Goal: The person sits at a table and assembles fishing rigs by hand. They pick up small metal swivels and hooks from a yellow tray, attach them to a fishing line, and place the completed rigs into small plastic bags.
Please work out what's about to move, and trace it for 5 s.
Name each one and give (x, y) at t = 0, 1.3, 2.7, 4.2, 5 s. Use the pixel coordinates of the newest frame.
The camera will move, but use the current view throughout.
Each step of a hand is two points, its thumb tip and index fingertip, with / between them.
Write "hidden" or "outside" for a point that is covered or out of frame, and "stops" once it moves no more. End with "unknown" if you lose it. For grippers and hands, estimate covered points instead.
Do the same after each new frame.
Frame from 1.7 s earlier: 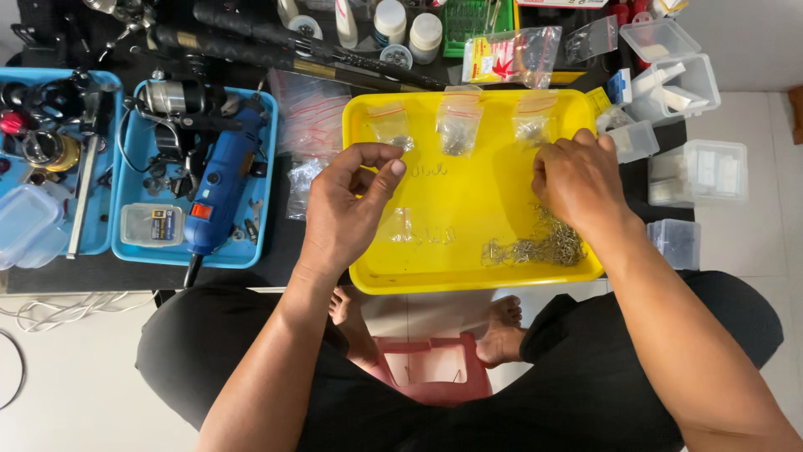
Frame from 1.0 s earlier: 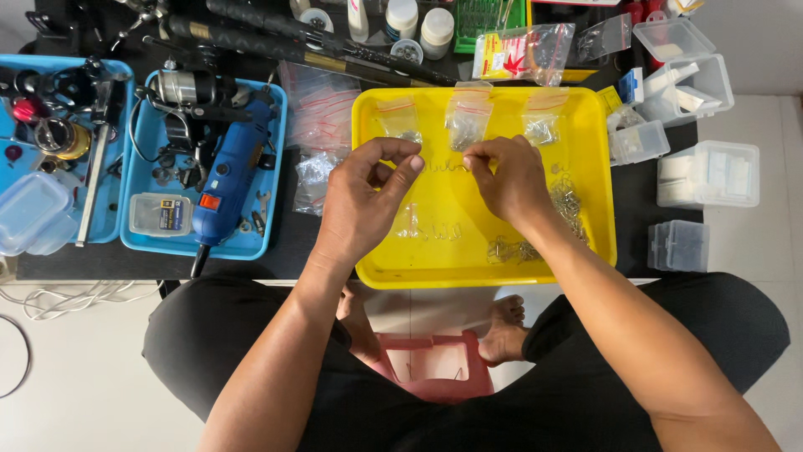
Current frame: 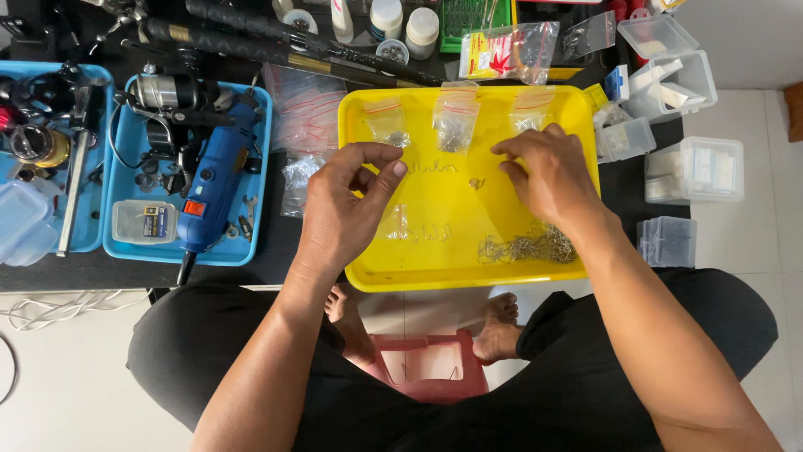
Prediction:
small clump of brass hooks: (477, 183) (468, 216) hidden hidden (467, 166)
left hand: (399, 164)/(396, 155) (445, 197)/(449, 199) (409, 160)/(408, 151) (413, 167)/(415, 156) (445, 188)/(448, 190)
right hand: (503, 159)/(502, 156) (477, 212)/(464, 222) (460, 166)/(459, 159) (467, 168)/(462, 163) (498, 178)/(493, 172)

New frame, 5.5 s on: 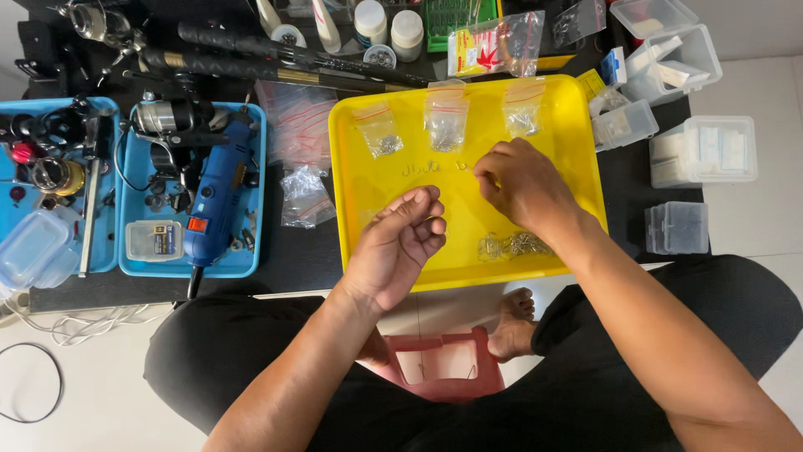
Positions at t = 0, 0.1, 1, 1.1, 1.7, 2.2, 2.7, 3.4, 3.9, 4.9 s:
left hand: (423, 197)/(435, 194) (417, 195)/(429, 190) (483, 154)/(485, 161) (483, 154)/(482, 162) (460, 169)/(463, 163) (376, 185)/(378, 170) (367, 214)/(371, 197) (392, 207)/(400, 203) (394, 202)/(402, 199) (420, 213)/(421, 206)
right hand: (484, 179)/(481, 187) (481, 170)/(478, 176) (538, 153)/(534, 134) (545, 152)/(540, 131) (531, 193)/(535, 189) (506, 198)/(515, 202) (414, 197)/(415, 201) (468, 206)/(468, 202) (421, 210)/(423, 209) (429, 201)/(434, 200)

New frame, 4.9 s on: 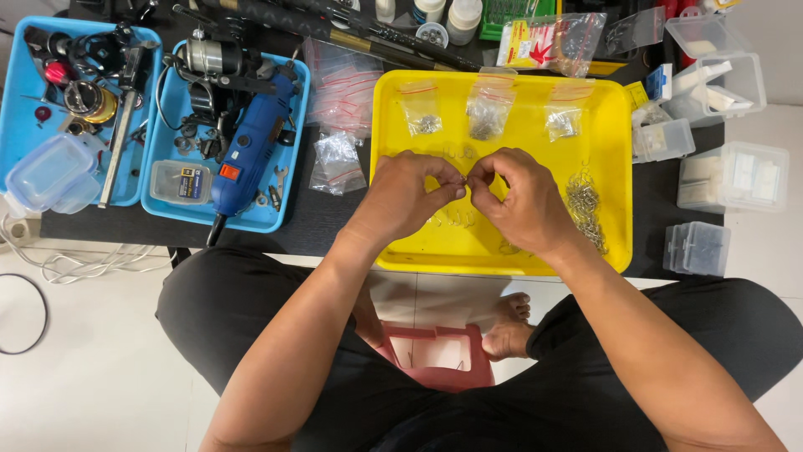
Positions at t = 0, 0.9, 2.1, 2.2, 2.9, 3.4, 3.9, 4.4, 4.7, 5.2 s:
small empty clear zip bag: (422, 203) (422, 203) (422, 203) (422, 203) (424, 201) (343, 142) hidden hidden hidden hidden
left hand: (461, 191)/(461, 185) (413, 157)/(415, 155) (415, 145)/(423, 135) (417, 147)/(425, 137) (397, 198)/(406, 184) (314, 140)/(319, 122) (388, 144)/(396, 125) (432, 161)/(435, 149) (432, 161)/(439, 150) (451, 185)/(464, 174)
right hand: (469, 182)/(475, 181) (453, 176)/(442, 185) (458, 185)/(459, 181) (453, 184)/(453, 186) (523, 185)/(521, 178) (572, 164)/(575, 155) (584, 181)/(579, 179) (541, 195)/(544, 195) (468, 188)/(466, 185) (520, 171)/(511, 168)

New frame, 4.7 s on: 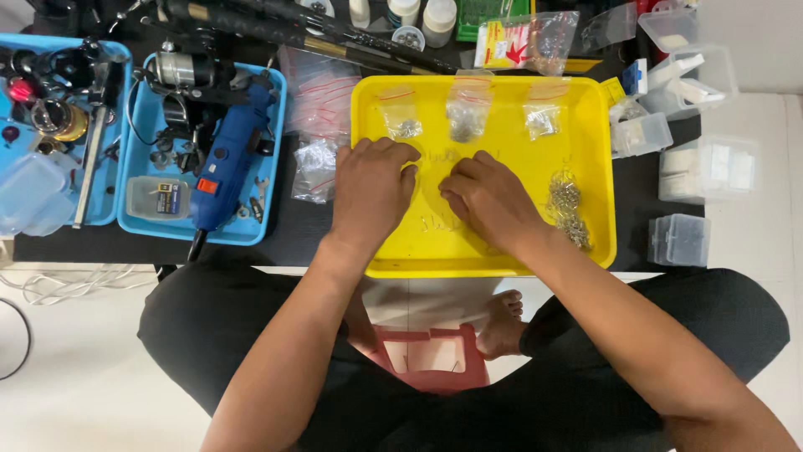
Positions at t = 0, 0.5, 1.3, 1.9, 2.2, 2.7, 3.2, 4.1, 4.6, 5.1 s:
tangled bunch of metal hooks: (499, 244) (499, 244) (513, 243) (519, 236) (510, 225) (495, 219) (491, 216) (410, 157) (416, 158) (444, 181)
left hand: (411, 166)/(418, 156) (432, 190)/(444, 178) (500, 244)/(503, 234) (514, 227)/(517, 230) (503, 209)/(508, 214) (486, 202)/(496, 210) (481, 200)/(491, 207) (393, 144)/(408, 144) (398, 146)/(413, 144) (427, 166)/(438, 166)
right hand: (450, 191)/(448, 189) (499, 173)/(491, 170) (547, 211)/(543, 198) (539, 212)/(529, 219) (521, 222)/(506, 221) (506, 225)/(503, 222) (503, 210)/(505, 206) (486, 205)/(479, 213) (479, 215)/(482, 201) (483, 201)/(482, 193)

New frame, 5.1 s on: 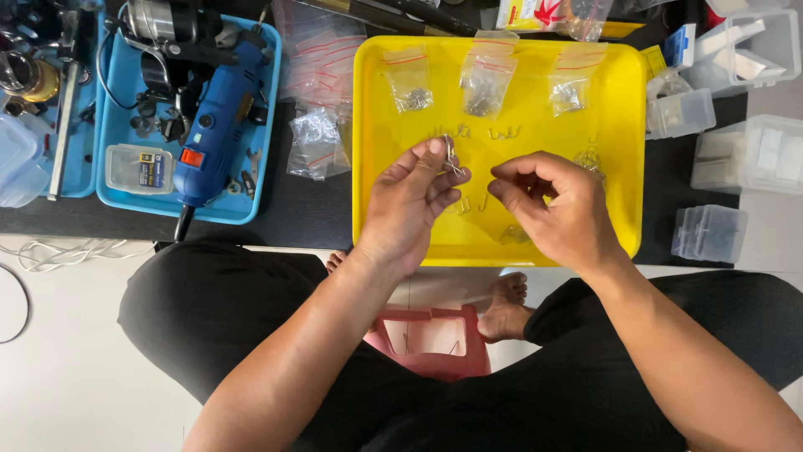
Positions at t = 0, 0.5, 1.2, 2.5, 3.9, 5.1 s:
tangled bunch of metal hooks: (453, 162) (471, 178) (489, 186) (499, 202) (515, 207) (497, 194)
single metal fishing hook: hidden hidden (516, 185) (516, 206) (526, 201) (508, 190)
left hand: (434, 144)/(447, 144) (462, 165)/(472, 169) (475, 166)/(486, 170) (492, 186)/(492, 189) (513, 203)/(506, 197) (496, 190)/(483, 183)
right hand: (496, 186)/(494, 177) (485, 193)/(486, 185) (531, 188)/(528, 180) (520, 214)/(524, 211) (539, 199)/(532, 195) (513, 200)/(513, 179)

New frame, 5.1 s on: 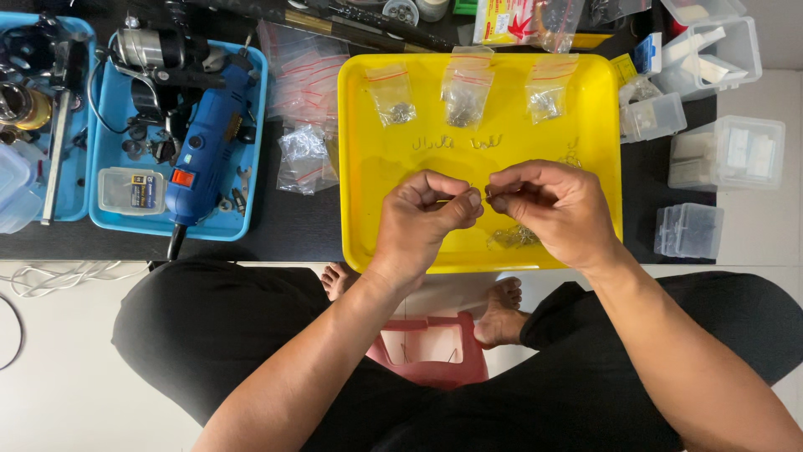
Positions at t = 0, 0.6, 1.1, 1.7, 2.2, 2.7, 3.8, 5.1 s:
tangled bunch of metal hooks: (478, 201) (481, 206) (428, 161) (416, 151) (400, 142) (402, 147) stops
single metal fishing hook: hidden hidden (466, 208) (466, 208) (449, 213) hidden hidden hidden
left hand: (477, 197)/(464, 191) (477, 203)/(466, 198) (427, 156)/(415, 152) (415, 147)/(402, 143) (397, 134)/(385, 133) (397, 138)/(385, 132) (399, 138)/(388, 135) (402, 141)/(391, 136)
right hand: (493, 206)/(492, 186) (499, 203)/(498, 184) (487, 187)/(482, 178) (489, 205)/(488, 197) (461, 214)/(456, 210) (426, 210)/(426, 211) (418, 200)/(422, 206) (432, 213)/(432, 213)

